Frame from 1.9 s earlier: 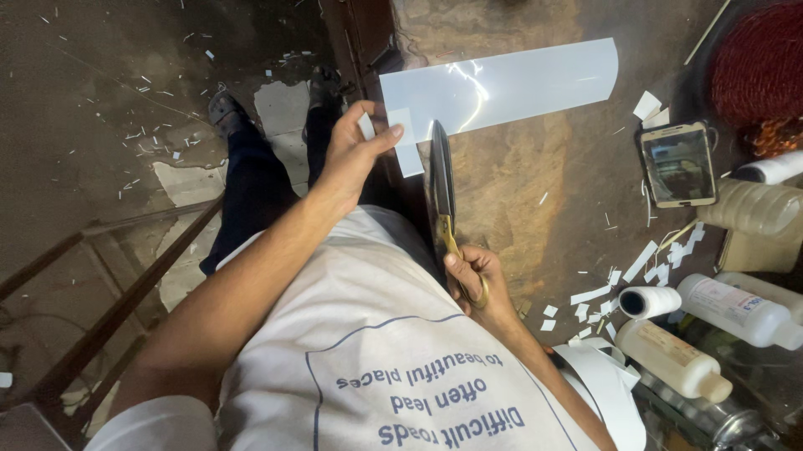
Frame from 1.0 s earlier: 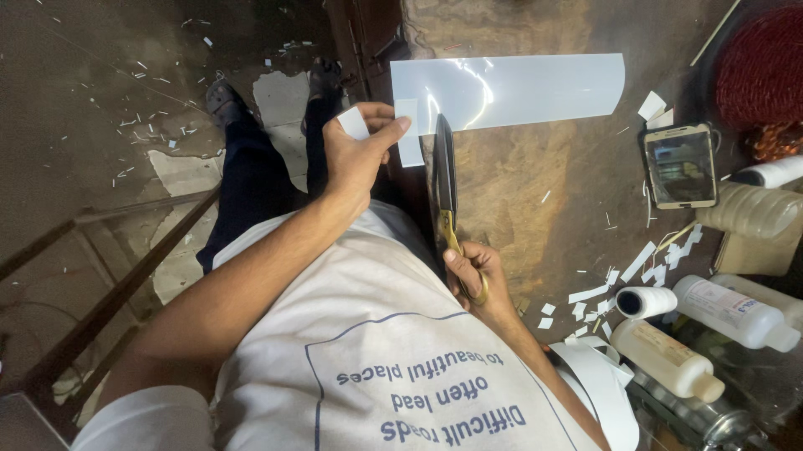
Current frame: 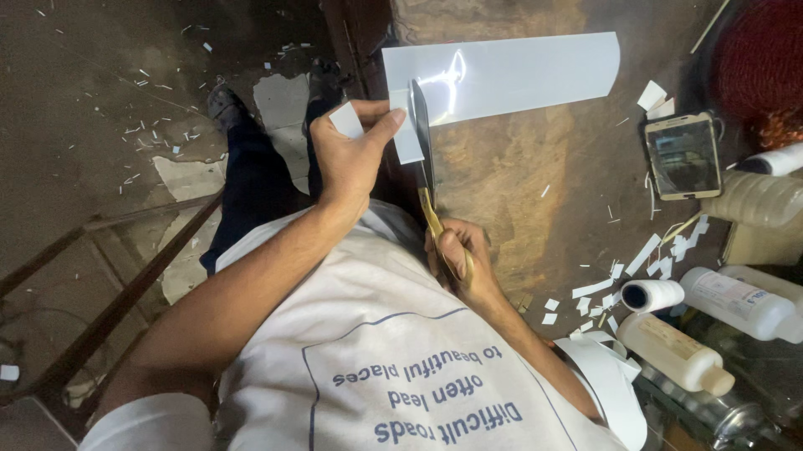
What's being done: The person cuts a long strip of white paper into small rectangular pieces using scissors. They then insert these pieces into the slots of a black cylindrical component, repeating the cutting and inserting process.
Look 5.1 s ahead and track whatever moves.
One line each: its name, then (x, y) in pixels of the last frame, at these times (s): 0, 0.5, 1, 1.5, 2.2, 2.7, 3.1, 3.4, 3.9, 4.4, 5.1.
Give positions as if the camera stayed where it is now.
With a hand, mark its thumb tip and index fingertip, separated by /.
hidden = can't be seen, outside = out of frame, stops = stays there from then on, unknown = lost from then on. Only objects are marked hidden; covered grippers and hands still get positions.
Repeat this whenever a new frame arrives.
gold-handled scissors: (427, 190) (424, 184) (424, 183) (425, 180) (423, 177) (419, 169) (418, 167) (489, 119) (462, 109) (467, 118) (472, 131)
small white paper rectangle: (405, 127) (405, 131) (404, 115) (405, 109) (404, 109) (401, 112) (399, 111) (412, 148) (406, 178) (417, 192) (421, 201)
bunch of small white paper pieces: (346, 120) (348, 124) (347, 108) (350, 105) (345, 101) (342, 107) (340, 103) (349, 130) (369, 156) (371, 173) (369, 212)
left hand: (401, 113)/(395, 108) (401, 117)/(395, 110) (399, 102)/(392, 87) (398, 93)/(392, 76) (396, 89)/(390, 74) (393, 95)/(386, 77) (393, 93)/(387, 75) (415, 138)/(399, 103) (378, 127)/(407, 143) (400, 164)/(413, 156) (397, 201)/(403, 187)
right hand: (446, 234)/(431, 253) (415, 234)/(431, 249) (412, 234)/(430, 248) (425, 226)/(433, 247) (409, 230)/(428, 245) (405, 219)/(425, 237) (406, 216)/(426, 234) (436, 187)/(449, 167) (410, 183)/(423, 166) (422, 194)/(432, 181) (426, 204)/(439, 192)

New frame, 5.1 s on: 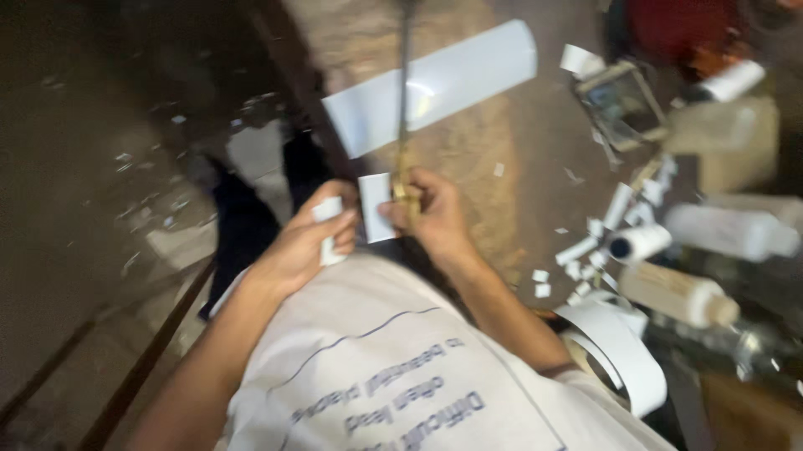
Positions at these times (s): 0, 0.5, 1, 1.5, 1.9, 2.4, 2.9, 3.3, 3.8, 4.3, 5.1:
gold-handled scissors: (404, 132) (384, 135) (400, 142) (403, 181) (399, 183) (406, 184) (409, 222) (383, 189) (382, 188) (385, 186) (378, 170)
small white paper rectangle: (376, 207) (360, 216) (344, 194) (332, 169) (342, 148) (348, 144) (348, 131) (351, 133) (352, 136) (348, 126) (345, 116)
bunch of small white paper pieces: (329, 228) (319, 199) (317, 182) (303, 165) (293, 150) (300, 152) (298, 142) (301, 143) (304, 147) (300, 134) (301, 128)
left hand: (352, 211)/(355, 197) (350, 204)/(351, 193) (347, 175)/(351, 168) (324, 154)/(326, 139) (341, 143)/(323, 130) (343, 137)/(333, 131) (343, 124)/(335, 120) (346, 126)/(338, 121) (346, 126)/(339, 120) (342, 114)/(332, 103) (337, 105)/(326, 90)
right hand: (382, 208)/(391, 194) (370, 217)/(378, 204) (384, 206)/(388, 201) (395, 241)/(399, 242) (395, 240)/(402, 240) (404, 236)/(408, 240) (450, 262)/(433, 277) (414, 232)/(400, 247) (384, 237)/(402, 249) (384, 237)/(405, 248) (391, 217)/(398, 231)

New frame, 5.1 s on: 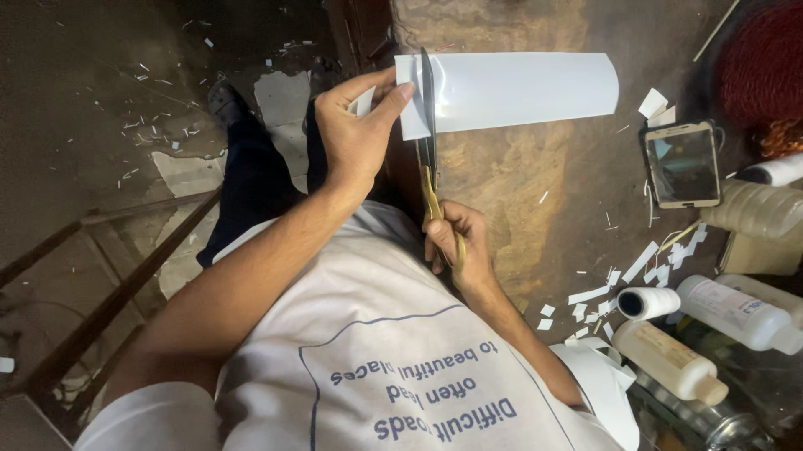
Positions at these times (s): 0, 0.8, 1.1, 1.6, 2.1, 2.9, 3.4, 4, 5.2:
gold-handled scissors: (428, 168) (427, 169) (477, 152) (491, 131) (502, 119) (493, 132) (446, 204) (444, 201) (436, 187)
small white paper rectangle: (413, 103) (409, 102) (420, 120) (428, 188) (432, 181) (415, 167) (385, 165) (405, 130) (422, 132)
bunch of small white paper pieces: (363, 101) (363, 101) (365, 115) (400, 165) (385, 172) (379, 144) (365, 161) (351, 127) (364, 126)
left hand: (408, 88)/(401, 68) (406, 88)/(400, 75) (418, 111)/(411, 94) (426, 151)/(440, 149) (407, 154)/(413, 149) (417, 149)/(416, 149) (383, 146)/(392, 137) (399, 125)/(393, 114) (416, 126)/(410, 112)
right hand: (429, 221)/(429, 235) (410, 220)/(426, 237) (442, 204)/(449, 209) (431, 195)/(449, 175) (436, 193)/(452, 180) (447, 191)/(451, 188) (441, 249)/(442, 265) (436, 247)/(443, 266) (451, 239)/(430, 251)

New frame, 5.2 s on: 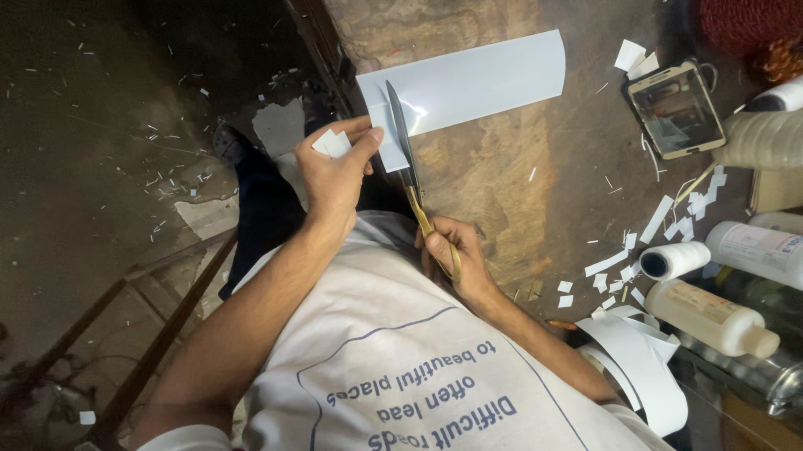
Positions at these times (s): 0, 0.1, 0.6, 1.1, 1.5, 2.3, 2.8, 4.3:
gold-handled scissors: (413, 188) (412, 188) (411, 189) (416, 189) (410, 176) (419, 171) (510, 132) (428, 262)
long white paper strip: (463, 84) (463, 84) (460, 82) (468, 89) (468, 88) (479, 83) (563, 204) (563, 204)
small white paper rectangle: (389, 138) (389, 139) (388, 142) (383, 116) (381, 115) (385, 112) (452, 172) (491, 64)
bunch of small white paper pieces: (331, 144) (332, 145) (333, 146) (334, 122) (337, 127) (336, 123) (392, 158) outside
left hand: (380, 134)/(373, 121) (380, 133)/(374, 122) (379, 134)/(372, 119) (371, 104)/(365, 85) (370, 106)/(362, 88) (373, 108)/(367, 88) (438, 167)/(442, 145) outside
right hand: (433, 236)/(422, 250) (426, 236)/(422, 251) (406, 240)/(428, 254) (421, 236)/(434, 254) (422, 221)/(421, 235) (411, 220)/(427, 234) (476, 176)/(477, 157) (486, 83)/(507, 64)

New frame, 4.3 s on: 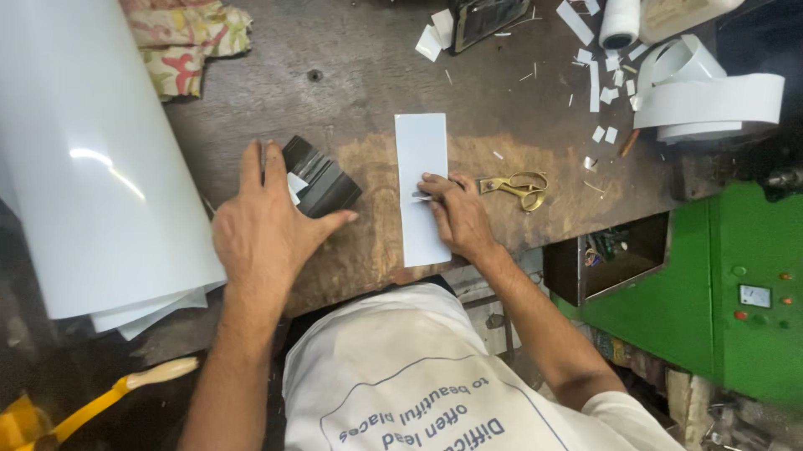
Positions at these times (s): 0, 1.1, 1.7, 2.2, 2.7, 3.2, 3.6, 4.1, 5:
black slotted cylindrical stator: (319, 179) (420, 219) (408, 216) stops
small white paper rectangle: (423, 197) (484, 219) (502, 269) (499, 269) (454, 226) (454, 229) (447, 231) (434, 232) (433, 234)
bunch of small white paper pieces: (295, 187) (420, 221) (472, 289) (475, 295) (375, 292) (377, 287) (389, 284) (389, 283) (472, 283)
left hand: (348, 224)/(263, 152) (437, 260)/(424, 179) (491, 276)/(483, 267) (484, 277)/(476, 272) (382, 266)/(363, 263) (388, 264)/(375, 264) (400, 262)/(380, 257) (403, 261)/(382, 257) (487, 276)/(446, 258)
right hand: (435, 202)/(427, 186) (488, 212)/(487, 213) (519, 280)/(519, 261) (498, 276)/(499, 267) (449, 230)/(452, 229) (456, 240)/(453, 228) (457, 239)/(453, 230) (449, 238)/(444, 235) (499, 282)/(492, 260)

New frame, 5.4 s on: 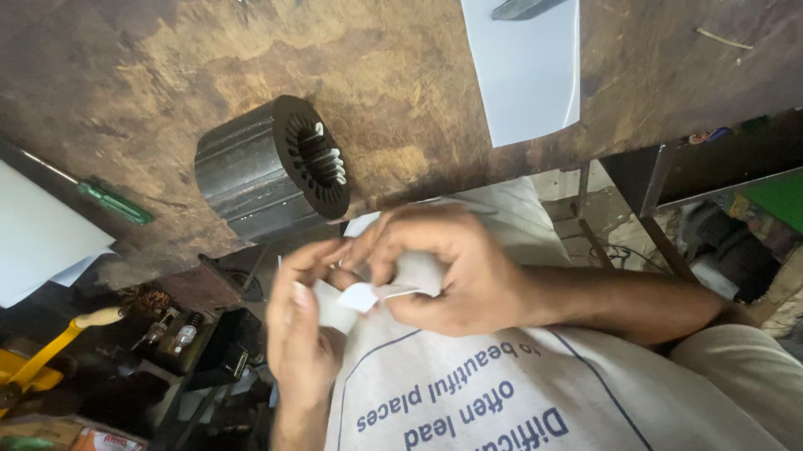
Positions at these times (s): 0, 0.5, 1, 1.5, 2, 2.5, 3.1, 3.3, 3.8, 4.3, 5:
bunch of small white paper pieces: (329, 304) (300, 373) (291, 355) (219, 324) (215, 304) (229, 285) (243, 275) (245, 274) (247, 272) (240, 284) (240, 285)
small white paper rectangle: (371, 296) (398, 302) (385, 286) (374, 173) (369, 169) (364, 175) (374, 172) (369, 168) (365, 170) (362, 179) (347, 190)
left hand: (300, 281)/(336, 238) (365, 306)/(344, 312) (350, 301)/(337, 292) (232, 285)/(213, 255) (219, 260)/(215, 238) (236, 245)/(239, 228) (253, 239)/(262, 224) (255, 239)/(265, 226) (256, 238)/(272, 235) (250, 250)/(245, 224) (262, 242)/(246, 223)
right hand: (385, 302)/(388, 288) (395, 340)/(383, 307) (378, 307)/(380, 295) (360, 186)/(365, 187) (356, 177)/(365, 180) (354, 180)/(363, 182) (361, 188)/(368, 185) (355, 181)/(363, 182) (354, 187)/(358, 181) (369, 193)/(368, 180) (357, 192)/(355, 181)

